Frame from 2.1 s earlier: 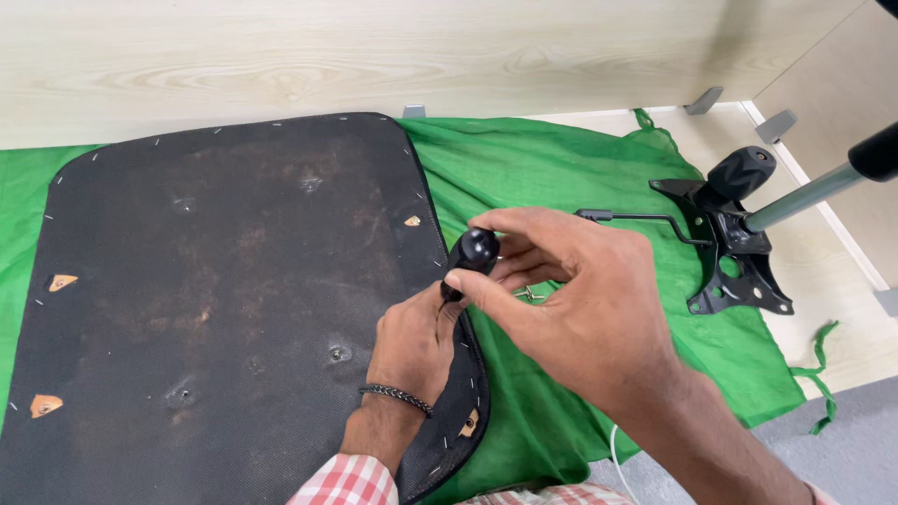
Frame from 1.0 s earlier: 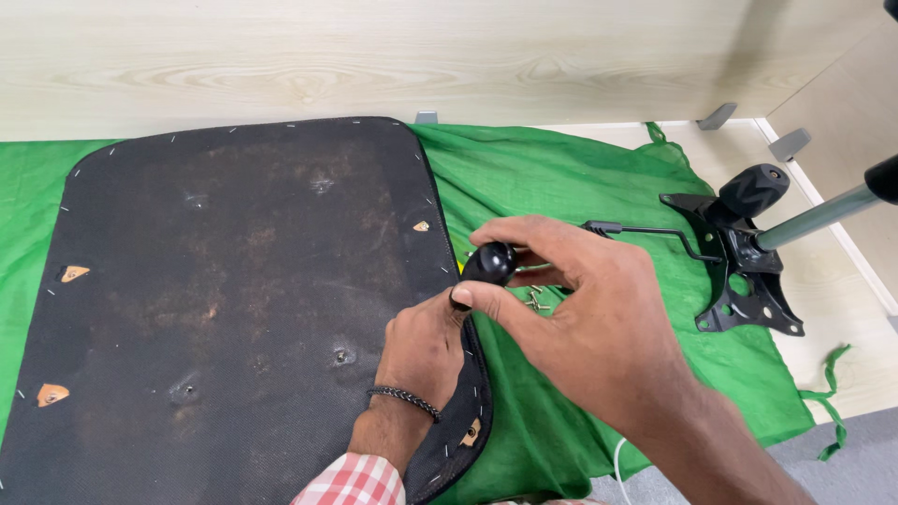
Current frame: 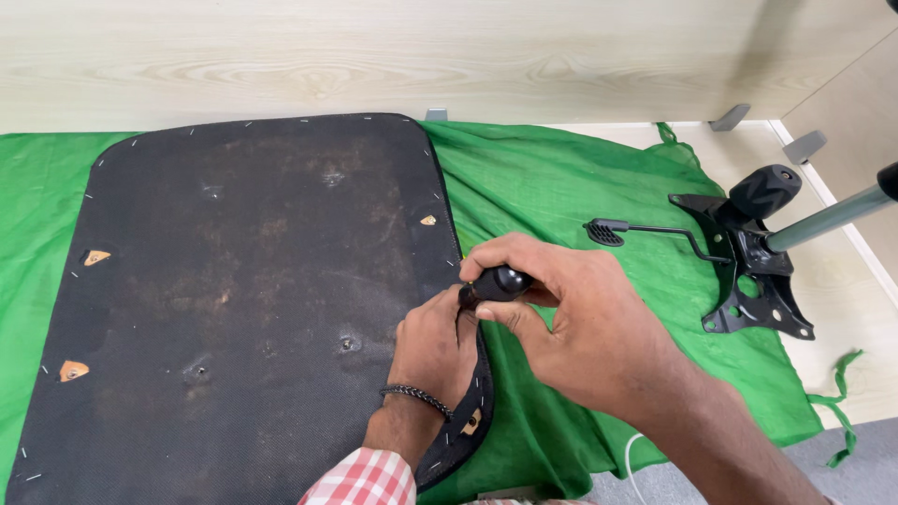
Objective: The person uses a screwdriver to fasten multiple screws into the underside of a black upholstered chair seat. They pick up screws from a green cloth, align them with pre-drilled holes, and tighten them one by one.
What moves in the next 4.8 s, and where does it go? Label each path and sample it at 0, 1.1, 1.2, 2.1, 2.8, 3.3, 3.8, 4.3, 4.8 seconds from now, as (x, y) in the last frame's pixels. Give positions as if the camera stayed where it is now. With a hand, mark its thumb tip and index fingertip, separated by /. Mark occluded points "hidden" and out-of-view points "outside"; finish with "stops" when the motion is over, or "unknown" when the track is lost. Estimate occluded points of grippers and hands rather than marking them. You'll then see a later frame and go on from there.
black-handled screwdriver with ribbed grip: (488, 288) (494, 287) (490, 286) (490, 297) (487, 305) (491, 293) (478, 304) (482, 302) (465, 309)
left hand: (477, 302)/(473, 300) (473, 303)/(469, 300) (467, 305)/(468, 299) (472, 309)/(472, 293) (462, 313)/(467, 298) (470, 312)/(467, 294) (454, 312)/(461, 294) stops
right hand: (490, 314)/(472, 274) (474, 306)/(513, 272) (454, 299)/(507, 273) (487, 319)/(526, 297) (496, 336)/(513, 286) (479, 305)/(547, 307) (499, 336)/(519, 296) (479, 313)/(536, 307) (493, 341)/(523, 317)

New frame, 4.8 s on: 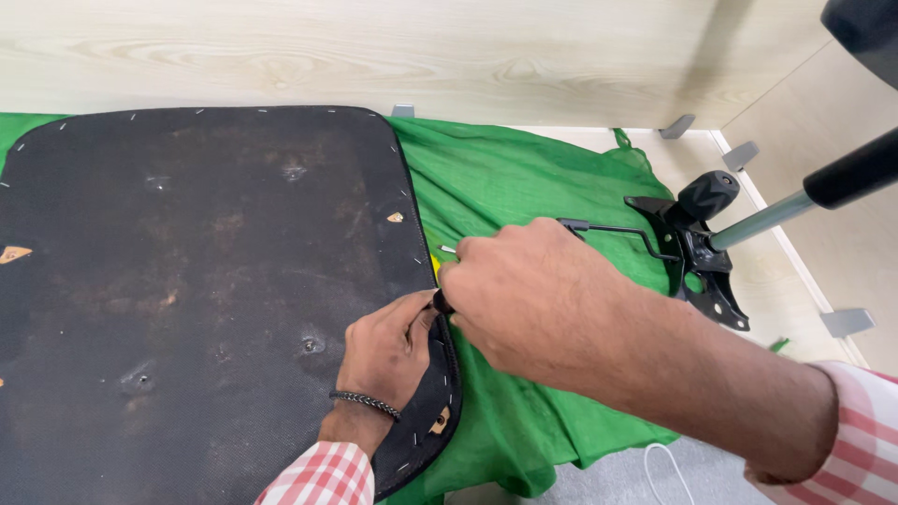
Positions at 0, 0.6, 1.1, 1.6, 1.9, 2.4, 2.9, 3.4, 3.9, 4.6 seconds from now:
black-handled screwdriver with ribbed grip: (443, 302) (453, 298) (455, 305) (447, 307) (444, 313) (532, 323) (553, 336) (570, 319) (582, 329) (582, 326)
left hand: (430, 308)/(432, 291) (440, 307)/(426, 278) (440, 307)/(441, 282) (443, 310)/(443, 284) (445, 317)/(444, 292) (433, 326)/(434, 301) (458, 320)/(455, 301) (491, 310)/(493, 293) (492, 289)/(494, 278) (506, 296)/(495, 279)
right hand: (471, 333)/(500, 309) (454, 311)/(513, 306) (467, 338)/(487, 304) (491, 334)/(513, 334) (464, 344)/(497, 349) (541, 316)/(556, 353) (556, 357)/(562, 341) (578, 346)/(584, 324) (597, 356)/(593, 331) (600, 353)/(594, 326)

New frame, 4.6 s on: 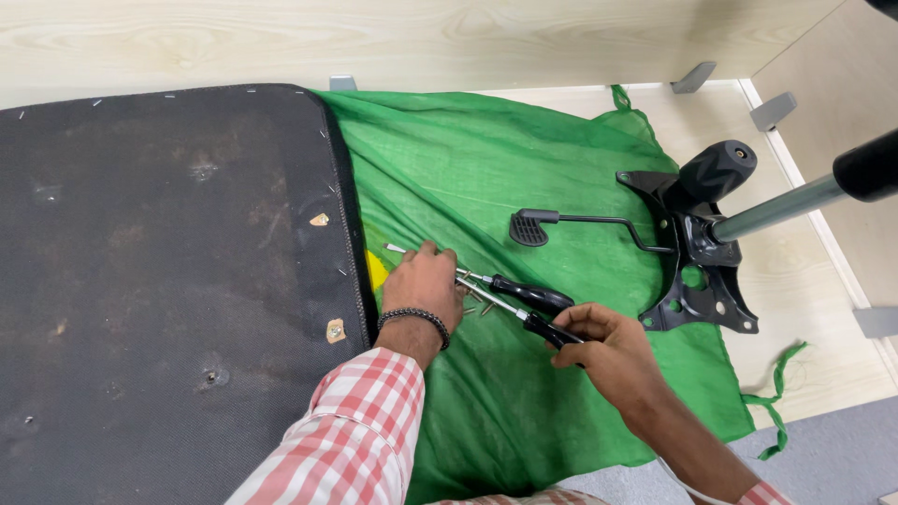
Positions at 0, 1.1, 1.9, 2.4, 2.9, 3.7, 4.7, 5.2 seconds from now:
black-handled screwdriver with ribbed grip: (542, 328) (518, 322) (356, 396) (385, 428) (460, 441) (472, 469) (463, 481) (452, 485)
small metal screw: hidden (422, 269) (332, 354) (333, 380) (338, 378) (353, 385) (378, 398) (376, 410)
left hand: (458, 294)/(447, 274) (436, 271)/(425, 254) (346, 368)/(334, 351) (339, 387)/(340, 364) (339, 383)/(343, 364) (349, 387)/(357, 368) (381, 406)/(384, 385) (394, 422)/(385, 402)
right hand: (559, 360)/(555, 329) (532, 352)/(533, 329) (360, 477)/(351, 383) (378, 428)/(385, 405) (469, 433)/(469, 418) (475, 468)/(472, 444) (454, 489)/(456, 451) (433, 478)/(443, 461)

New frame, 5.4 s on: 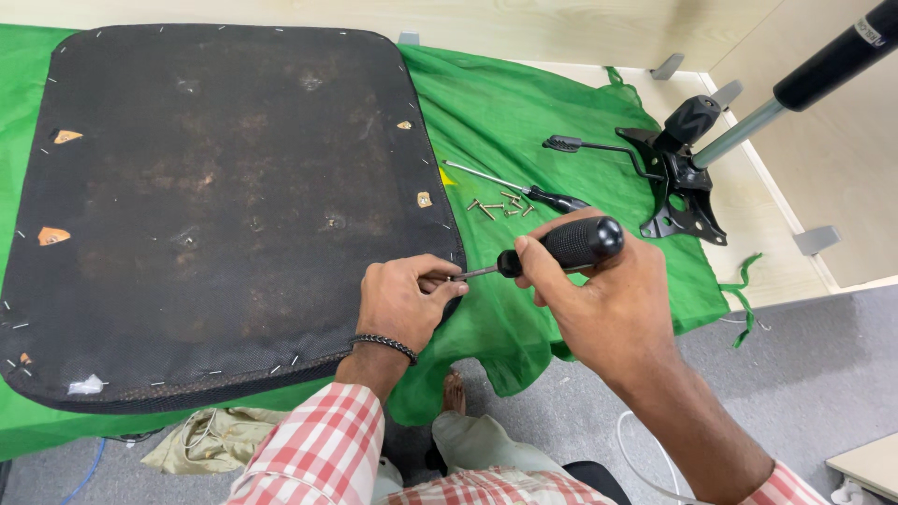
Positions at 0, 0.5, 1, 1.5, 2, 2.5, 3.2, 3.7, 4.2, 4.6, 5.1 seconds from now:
black-handled screwdriver with ribbed grip: (542, 254) (533, 233) (524, 213) (503, 213) (498, 208) (496, 224) (491, 205) (512, 234) (486, 234) (496, 210) (501, 219)
left hand: (463, 285)/(456, 269) (465, 283)/(461, 272) (462, 281)/(462, 278) (470, 293)/(461, 271) (447, 285)/(456, 274) (460, 280)/(459, 282) (469, 287)/(460, 273) (440, 285)/(457, 266) (455, 279)/(456, 268) (449, 277)/(457, 273) (459, 275)/(457, 270)
right hand: (521, 244)/(529, 250) (501, 212)/(543, 246) (496, 230)/(503, 188) (464, 240)/(482, 224) (465, 247)/(465, 208) (456, 257)/(479, 236) (470, 250)/(465, 219) (448, 262)/(468, 233) (459, 268)/(467, 245) (462, 252)/(465, 217) (464, 259)/(480, 234)

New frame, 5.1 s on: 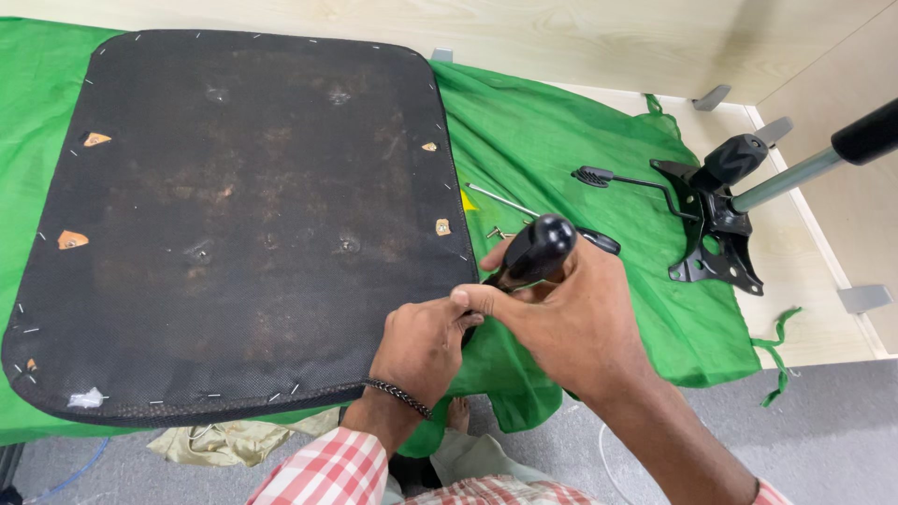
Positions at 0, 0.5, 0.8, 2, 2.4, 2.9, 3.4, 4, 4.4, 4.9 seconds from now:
black-handled screwdriver with ribbed grip: (522, 262) (523, 275) (523, 274) (510, 265) (513, 269) (516, 260) (530, 262) (505, 250) (511, 242) (529, 264)
left hand: (473, 311)/(472, 305) (476, 322)/(473, 308) (462, 317)/(471, 308) (472, 310)/(470, 310) (456, 318)/(474, 293) (458, 314)/(476, 302) (472, 303)/(481, 300) (475, 298)/(480, 291) (474, 296)/(478, 290) (476, 299)/(487, 292)
right hand: (479, 302)/(498, 276) (477, 304)/(496, 279) (478, 313)/(483, 278) (478, 305)/(497, 283) (487, 312)/(465, 281) (483, 306)/(481, 267) (483, 297)/(503, 275) (478, 294)/(490, 260) (497, 288)/(481, 255) (488, 301)/(491, 264)

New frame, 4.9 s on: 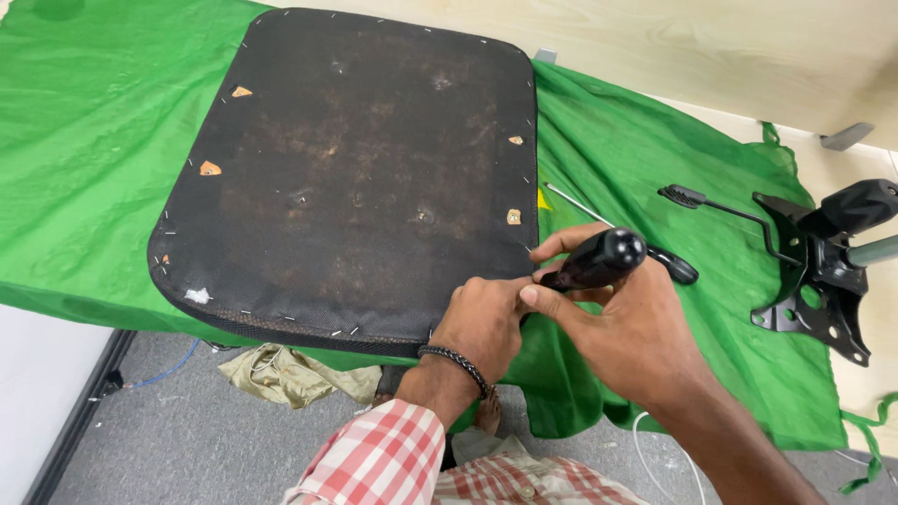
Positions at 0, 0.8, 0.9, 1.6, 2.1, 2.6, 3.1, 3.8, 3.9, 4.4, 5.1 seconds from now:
black-handled screwdriver with ribbed grip: (581, 268) (558, 242) (560, 244) (569, 260) (554, 247) (569, 252) (578, 274) (593, 272) (585, 263) (582, 283) (560, 276)
left hand: (525, 296)/(538, 292) (516, 289)/(524, 287) (517, 288)/(527, 286) (529, 308)/(515, 305) (522, 304)/(534, 288) (522, 307)/(542, 293) (532, 312)/(530, 310) (530, 307)/(533, 301) (529, 305)/(534, 296) (523, 307)/(526, 308) (521, 306)/(535, 292)
right hand: (532, 296)/(542, 262) (544, 283)/(526, 240) (543, 286)/(535, 258) (532, 296)/(548, 276) (557, 288)/(537, 257) (540, 290)/(549, 257) (530, 302)/(552, 281) (538, 301)/(556, 281) (548, 298)/(550, 261) (528, 299)/(568, 286) (521, 301)/(545, 287)

